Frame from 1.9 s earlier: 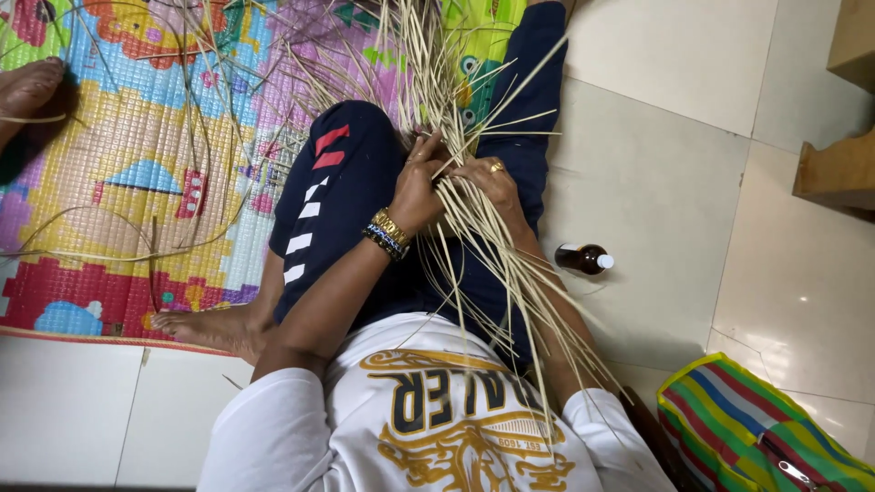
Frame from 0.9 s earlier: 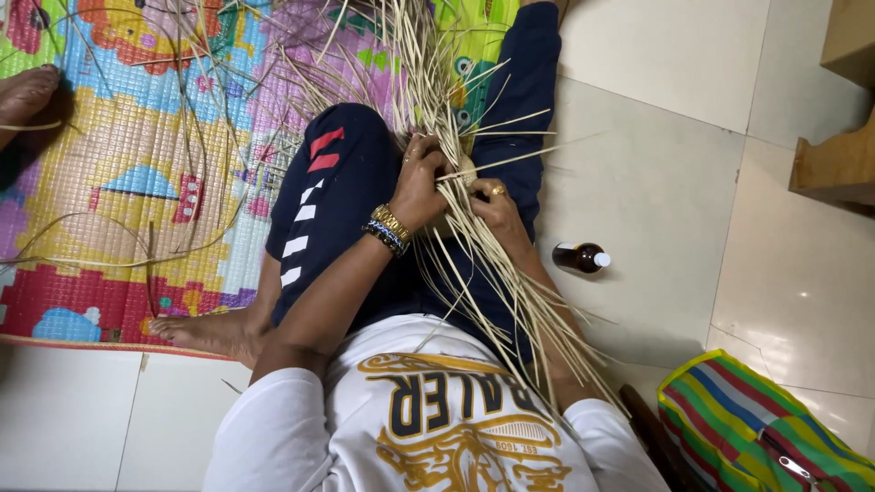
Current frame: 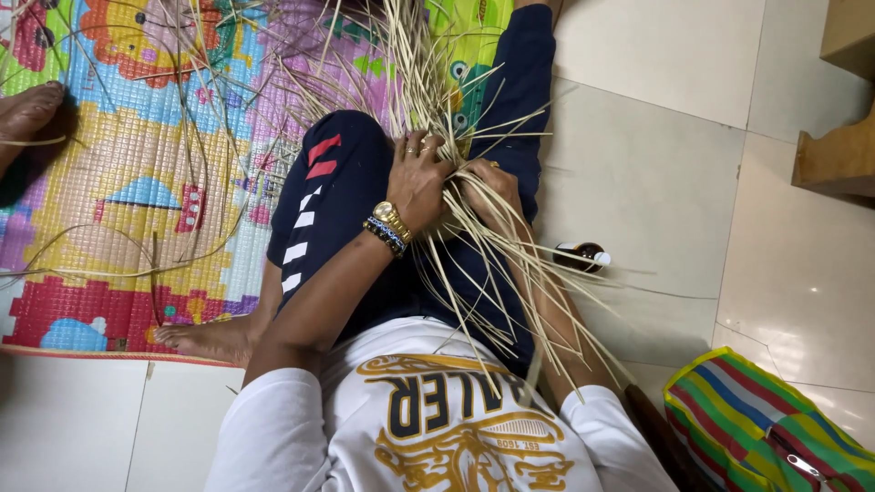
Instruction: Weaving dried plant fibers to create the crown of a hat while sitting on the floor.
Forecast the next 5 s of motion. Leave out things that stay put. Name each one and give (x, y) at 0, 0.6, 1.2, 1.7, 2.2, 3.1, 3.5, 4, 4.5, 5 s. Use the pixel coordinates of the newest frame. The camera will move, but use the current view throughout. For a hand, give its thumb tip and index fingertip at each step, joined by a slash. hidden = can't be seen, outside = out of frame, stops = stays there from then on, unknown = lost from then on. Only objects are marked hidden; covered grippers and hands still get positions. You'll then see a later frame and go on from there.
partly woven straw hat crown with long loose fibers: (446, 197) (446, 198) (439, 197) (437, 193) (440, 198) (441, 207) (451, 217) (442, 205) stops
left hand: (446, 193)/(451, 171) (442, 186)/(447, 157) (444, 192)/(443, 168) (396, 71)/(420, 81) (414, 78)/(397, 77) (452, 172)/(446, 177) (469, 191)/(455, 182) (412, 173)/(414, 175) (229, 274)/(218, 274) (394, 189)/(394, 187)
right hand: (465, 174)/(460, 174) (460, 187)/(458, 168) (462, 191)/(463, 182) (423, 287)/(414, 254) (559, 399)/(566, 405) (444, 222)/(442, 218) (483, 205)/(477, 192) (454, 217)/(461, 170) (456, 221)/(464, 172) (455, 217)/(446, 173)

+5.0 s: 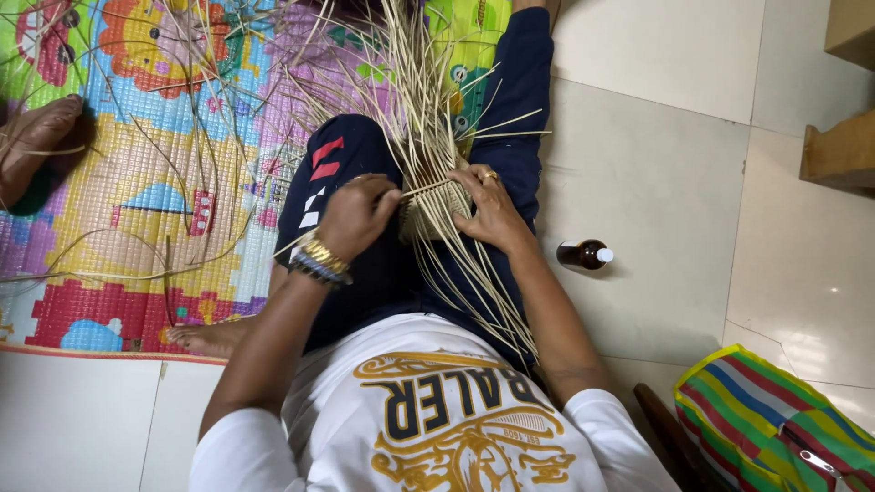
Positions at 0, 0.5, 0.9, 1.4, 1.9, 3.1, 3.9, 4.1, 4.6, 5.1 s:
left hand: (392, 193)/(394, 191) (406, 201)/(406, 197) (404, 201)/(407, 197) (408, 199)/(409, 198) (409, 201)/(413, 192) (382, 158)/(381, 163) (298, 215)/(298, 218) (290, 207)/(286, 207) (419, 193)/(413, 184) (419, 200)/(412, 178)
right hand: (456, 219)/(446, 175) (454, 216)/(451, 177) (457, 207)/(446, 184) (423, 207)/(429, 203) (425, 192)/(417, 184) (408, 202)/(410, 198) (395, 227)/(407, 192) (467, 185)/(453, 165) (432, 194)/(416, 184) (429, 184)/(424, 174)

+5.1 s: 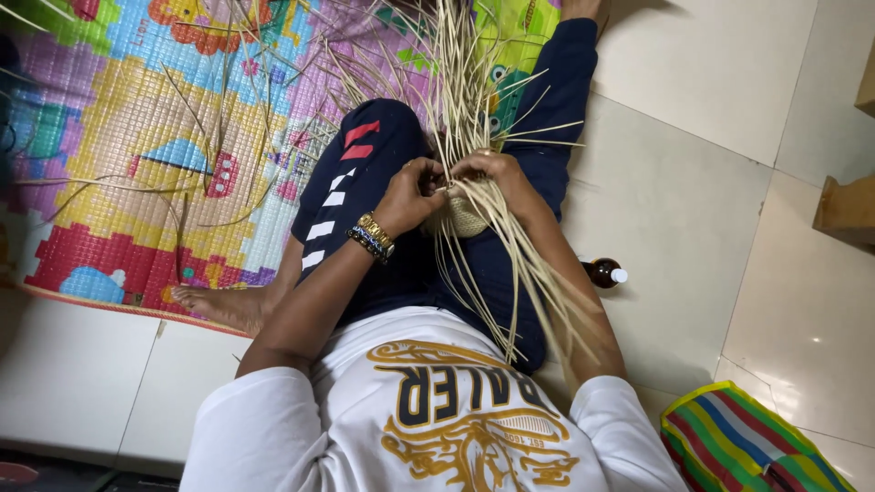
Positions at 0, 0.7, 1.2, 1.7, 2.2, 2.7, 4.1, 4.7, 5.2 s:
left hand: (445, 197)/(441, 174) (452, 186)/(438, 170) (455, 187)/(435, 167) (472, 182)/(445, 141) (472, 184)/(459, 161) (475, 183)/(474, 163) (447, 191)/(451, 184) (450, 197)/(454, 190) (462, 198)/(462, 188)
right hand: (457, 182)/(455, 171) (468, 188)/(469, 175) (472, 187)/(475, 164) (478, 181)/(481, 177) (485, 172)/(493, 173) (480, 191)/(483, 176) (454, 193)/(454, 186) (458, 196)/(455, 189) (469, 189)/(462, 180)

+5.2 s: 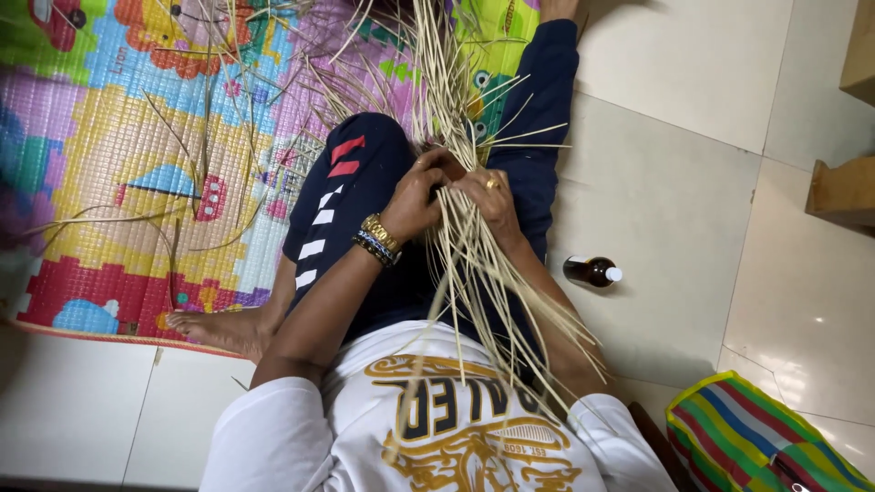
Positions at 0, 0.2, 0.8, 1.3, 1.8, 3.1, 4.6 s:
partly woven straw hat crown with long loose fibers: (448, 200) (452, 196) (453, 197) (453, 197) (452, 199) (454, 209) (454, 218)
left hand: (450, 196)/(450, 187) (454, 193)/(452, 181) (462, 194)/(457, 180) (458, 196)/(460, 180) (467, 191)/(456, 183) (460, 188)/(461, 179) (461, 182)/(469, 167)
right hand: (456, 187)/(449, 179) (455, 209)/(454, 204) (456, 209)/(457, 199) (465, 203)/(463, 193) (471, 191)/(475, 183) (475, 203)/(473, 198) (450, 245)/(455, 237)

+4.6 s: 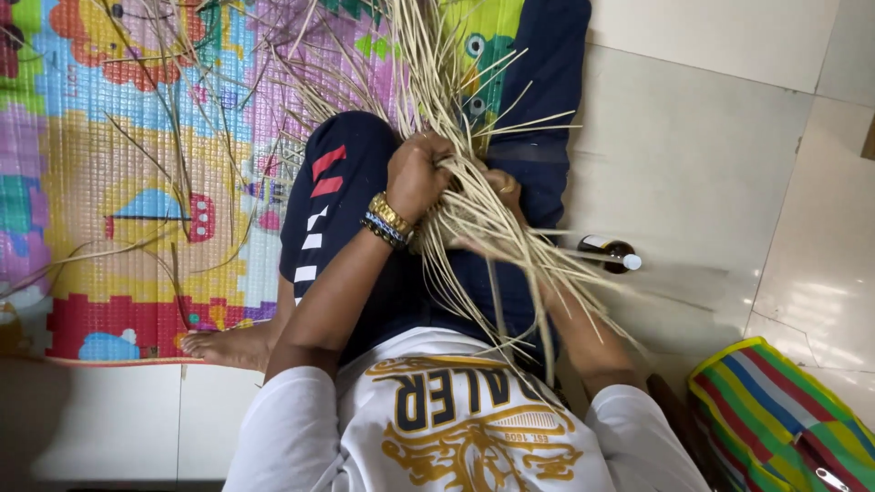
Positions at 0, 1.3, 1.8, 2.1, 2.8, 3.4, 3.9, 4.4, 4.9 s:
partly woven straw hat crown with long loose fibers: (448, 205) (444, 225) (446, 222) (446, 228) (447, 224) (444, 222) (445, 223) (451, 211) (452, 205)
left hand: (449, 170)/(455, 152) (510, 242)/(495, 174) (463, 199)/(445, 210) (443, 213)/(440, 210) (414, 221)/(414, 219) (413, 220)/(415, 214) (417, 220)/(417, 221) (411, 203)/(404, 205) (253, 145)/(248, 150)
right hand: (450, 231)/(456, 220) (586, 239)/(585, 240) (449, 258)/(436, 252) (457, 233)/(457, 217) (454, 225)/(459, 200) (441, 212)/(425, 205) (427, 204)/(420, 207) (414, 224)/(419, 214) (405, 227)/(425, 216)

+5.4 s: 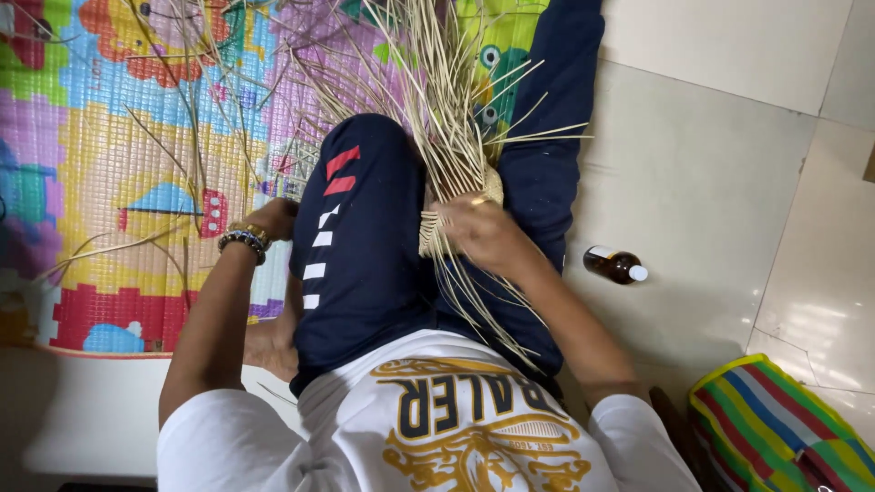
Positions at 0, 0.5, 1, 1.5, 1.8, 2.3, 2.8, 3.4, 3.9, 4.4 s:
left hand: (306, 223)/(304, 225) (454, 208)/(435, 183) (439, 199)/(435, 194) (442, 229)/(435, 204) (441, 229)/(432, 204) (445, 224)/(430, 198) (461, 218)/(429, 179) (461, 215)/(430, 175) (460, 215)/(439, 175) (459, 215)/(452, 192)
right hand: (446, 228)/(434, 209) (465, 251)/(464, 213) (448, 238)/(446, 220) (454, 208)/(447, 203) (454, 208)/(445, 206) (459, 214)/(458, 197) (461, 201)/(456, 195) (477, 213)/(476, 198) (478, 199)/(482, 190) (496, 185)/(494, 175)

